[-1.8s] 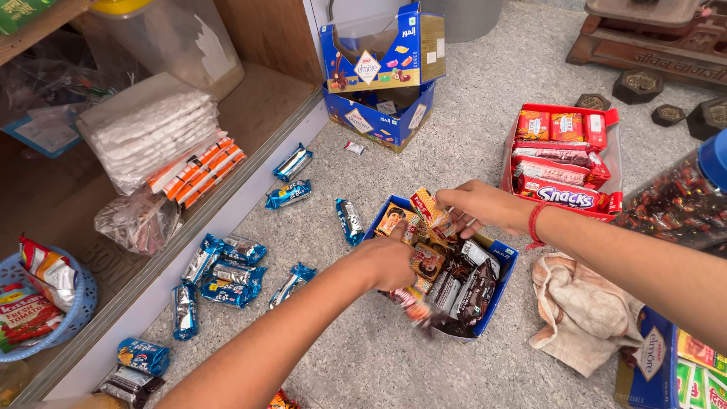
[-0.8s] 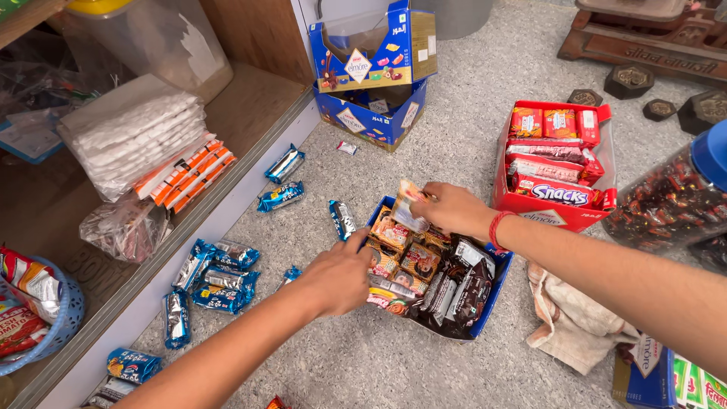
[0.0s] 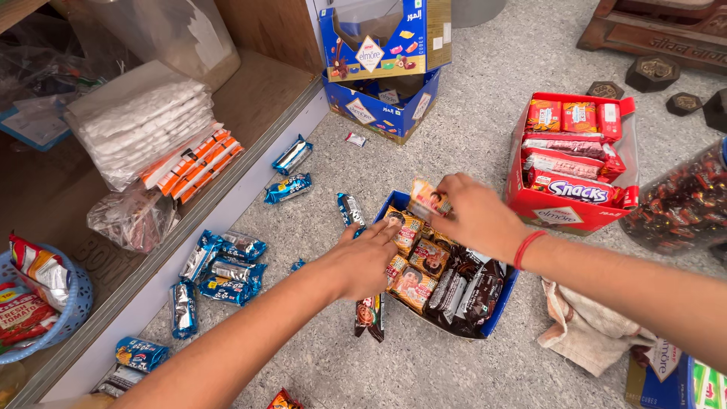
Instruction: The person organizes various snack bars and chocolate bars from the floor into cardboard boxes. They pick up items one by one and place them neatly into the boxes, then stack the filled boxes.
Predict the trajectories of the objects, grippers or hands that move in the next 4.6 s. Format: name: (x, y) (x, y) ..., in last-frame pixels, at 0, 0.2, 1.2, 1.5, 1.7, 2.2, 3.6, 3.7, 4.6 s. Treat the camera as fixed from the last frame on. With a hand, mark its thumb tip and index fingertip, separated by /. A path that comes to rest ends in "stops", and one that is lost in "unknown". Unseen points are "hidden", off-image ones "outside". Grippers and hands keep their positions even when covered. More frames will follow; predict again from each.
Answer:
yellow Parle-G biscuit packet: (428, 199) (424, 214) (404, 204) stops
dark brown and silver snack bar: (445, 293) (445, 293) (445, 293) (445, 293) (445, 293) (445, 293) (445, 293) (445, 293) (425, 293)
left hand: (379, 277)/(392, 247) (376, 282)/(388, 253) (372, 272)/(380, 262) (371, 273)/(381, 258) (372, 275)/(381, 259) (372, 275)/(383, 256) (374, 275)/(386, 249) stops
right hand: (431, 218)/(444, 194) (430, 232)/(440, 205) (435, 218)/(405, 196) (431, 214)/(411, 195) (420, 267)/(426, 253) (414, 303)/(424, 263) (454, 238)/(461, 215) (451, 233)/(453, 214) (437, 310)/(446, 297)

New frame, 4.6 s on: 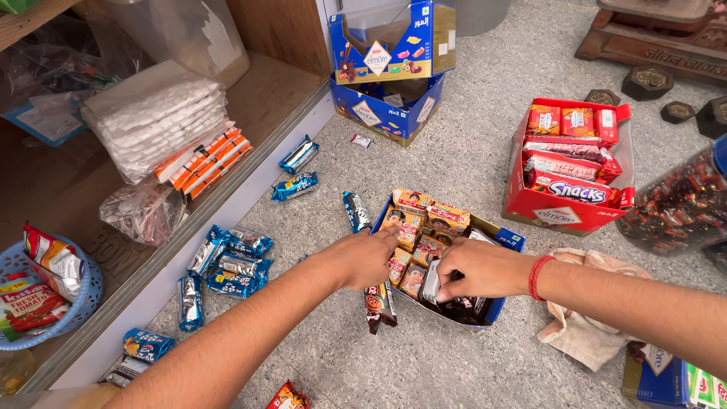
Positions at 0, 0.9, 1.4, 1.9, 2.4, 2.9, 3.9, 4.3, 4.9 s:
bunch of dark brown snack bars: (379, 303) (380, 303) (380, 303) (380, 303) (433, 288) (427, 233) (439, 379) stops
dark brown and silver snack bar: (432, 283) (420, 270) (419, 266) (419, 276) (436, 276) (453, 276) hidden hidden hidden
dark brown and silver snack bar: (478, 291) (478, 291) (478, 291) (478, 291) (478, 291) (478, 291) (484, 291) (498, 307) (501, 304)
left hand: (380, 268)/(392, 243) (379, 269)/(392, 243) (379, 267)/(392, 243) (378, 269)/(391, 244) (409, 247)/(407, 255) (410, 200)/(420, 210) (494, 322)/(453, 287) (499, 334)/(470, 300) (500, 333)/(468, 294)
right hand: (442, 302)/(451, 290) (433, 285)/(425, 273) (415, 293)/(427, 234) (429, 304)/(418, 259) (442, 297)/(425, 269) (469, 295)/(456, 278) (451, 249)/(441, 250) (431, 286)/(419, 281) (440, 294)/(420, 280)

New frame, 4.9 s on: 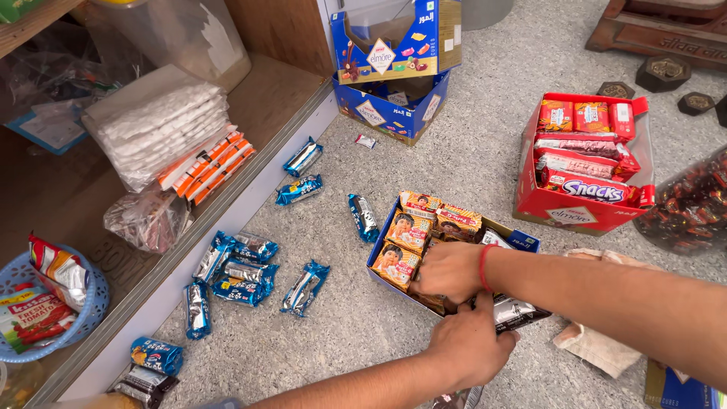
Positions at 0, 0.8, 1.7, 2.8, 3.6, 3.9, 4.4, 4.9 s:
yellow Parle-G biscuit packet: (427, 294) (437, 272) (441, 253) stops
dark brown and silver snack bar: (515, 310) (516, 306) (516, 305) (478, 295) (425, 287) (423, 289) (423, 288) (429, 293)
left hand: (514, 340)/(480, 299) (512, 338)/(480, 301) (512, 338)/(479, 289) (497, 316)/(463, 299) (492, 325)/(476, 338) (491, 324)/(476, 342) (495, 325)/(475, 338) (494, 323)/(468, 308)
right hand: (451, 299)/(429, 284) (460, 285)/(442, 255) (454, 254)/(442, 243) (488, 310)/(472, 291) (438, 303)/(443, 284) (432, 309)/(448, 291) (433, 308)/(438, 291) (529, 315)/(493, 296)

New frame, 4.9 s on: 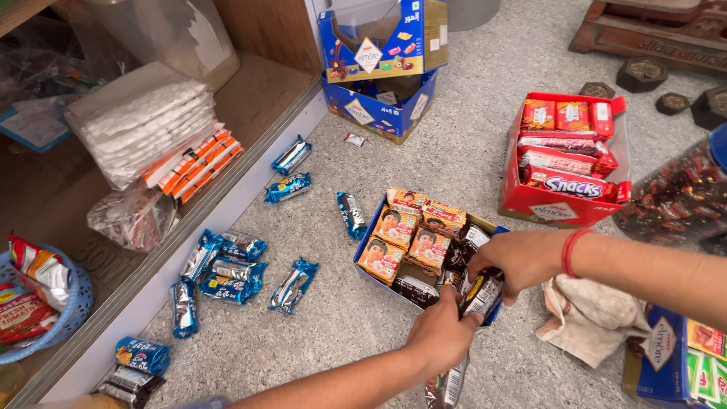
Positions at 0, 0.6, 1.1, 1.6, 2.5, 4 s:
bunch of dark brown snack bars: (445, 383) (421, 284) hidden hidden hidden hidden
dark brown snack bar with yellow label: (482, 293) (455, 260) (455, 269) (455, 278) (453, 271) (447, 271)
left hand: (479, 316)/(454, 302) (445, 319)/(444, 317) (423, 298)/(421, 283) (420, 310)/(416, 294) (431, 320)/(417, 299) (408, 282)/(411, 277)
right hand: (513, 306)/(478, 289) (473, 267)/(484, 253) (436, 307)/(448, 266) (462, 289)/(469, 266) (471, 285)/(470, 269) (461, 286)/(456, 268)

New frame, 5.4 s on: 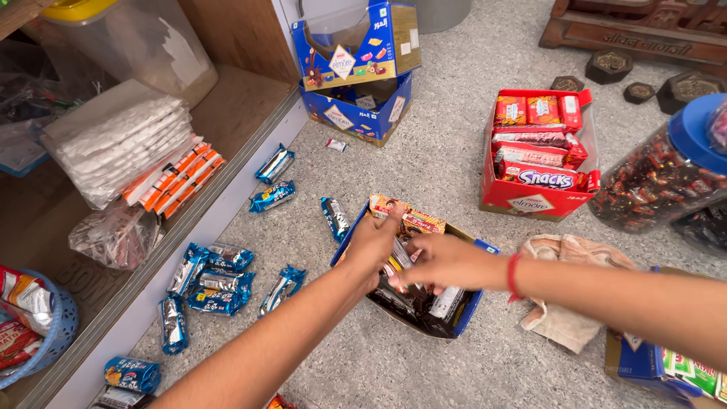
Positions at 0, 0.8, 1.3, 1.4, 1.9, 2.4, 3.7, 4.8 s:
blue cardboard box of biscuits and dark bars: (415, 267) (415, 267) (411, 266) (411, 258) (426, 206) stops
dark brown snack bar with yellow label: (398, 261) (396, 278) (393, 287) hidden hidden hidden (412, 235) (412, 235)
dark brown and silver biscuit packet: (120, 399) (120, 399) (120, 399) (120, 399) (120, 399) (120, 399) hidden (153, 405)
blue cookie packet: (132, 374) (132, 374) (132, 374) (132, 374) (132, 374) (132, 374) hidden (153, 362)
left hand: (399, 204)/(391, 238) (387, 254)/(385, 250) (373, 303)/(381, 271) (367, 291)/(382, 260) (393, 248)/(399, 238) (437, 277)/(441, 232) (263, 235)/(264, 222) outside/(137, 408)
right hand: (399, 279)/(411, 266) (391, 297)/(399, 267) (390, 307)/(400, 286) (392, 295)/(405, 273) (427, 246)/(412, 233) (453, 236)/(456, 221) (438, 191)/(427, 184) (333, 247)/(333, 240)

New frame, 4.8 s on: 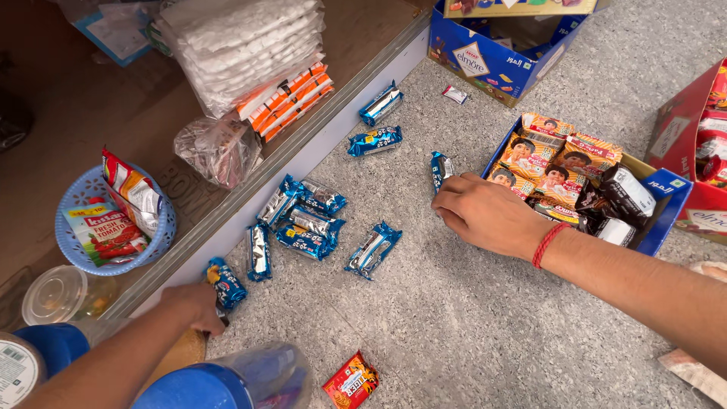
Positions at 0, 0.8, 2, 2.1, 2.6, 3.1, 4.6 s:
dark brown and silver biscuit packet: (216, 322) (708, 108) (573, 221) stops
blue cookie packet: (224, 284) hidden (253, 302) stops
left hand: (212, 335)/(198, 317) (704, 61)/(640, 125) (493, 238)/(471, 197) (506, 228)/(475, 197) (554, 273)/(531, 236) (575, 260)/(579, 204) (571, 244)/(553, 206)
right hand: (443, 217)/(442, 209) (607, 146)/(660, 111) (607, 151)/(610, 141) (609, 151)/(610, 151) (581, 174)/(598, 138) (576, 168)/(591, 144) (627, 187)/(611, 164)

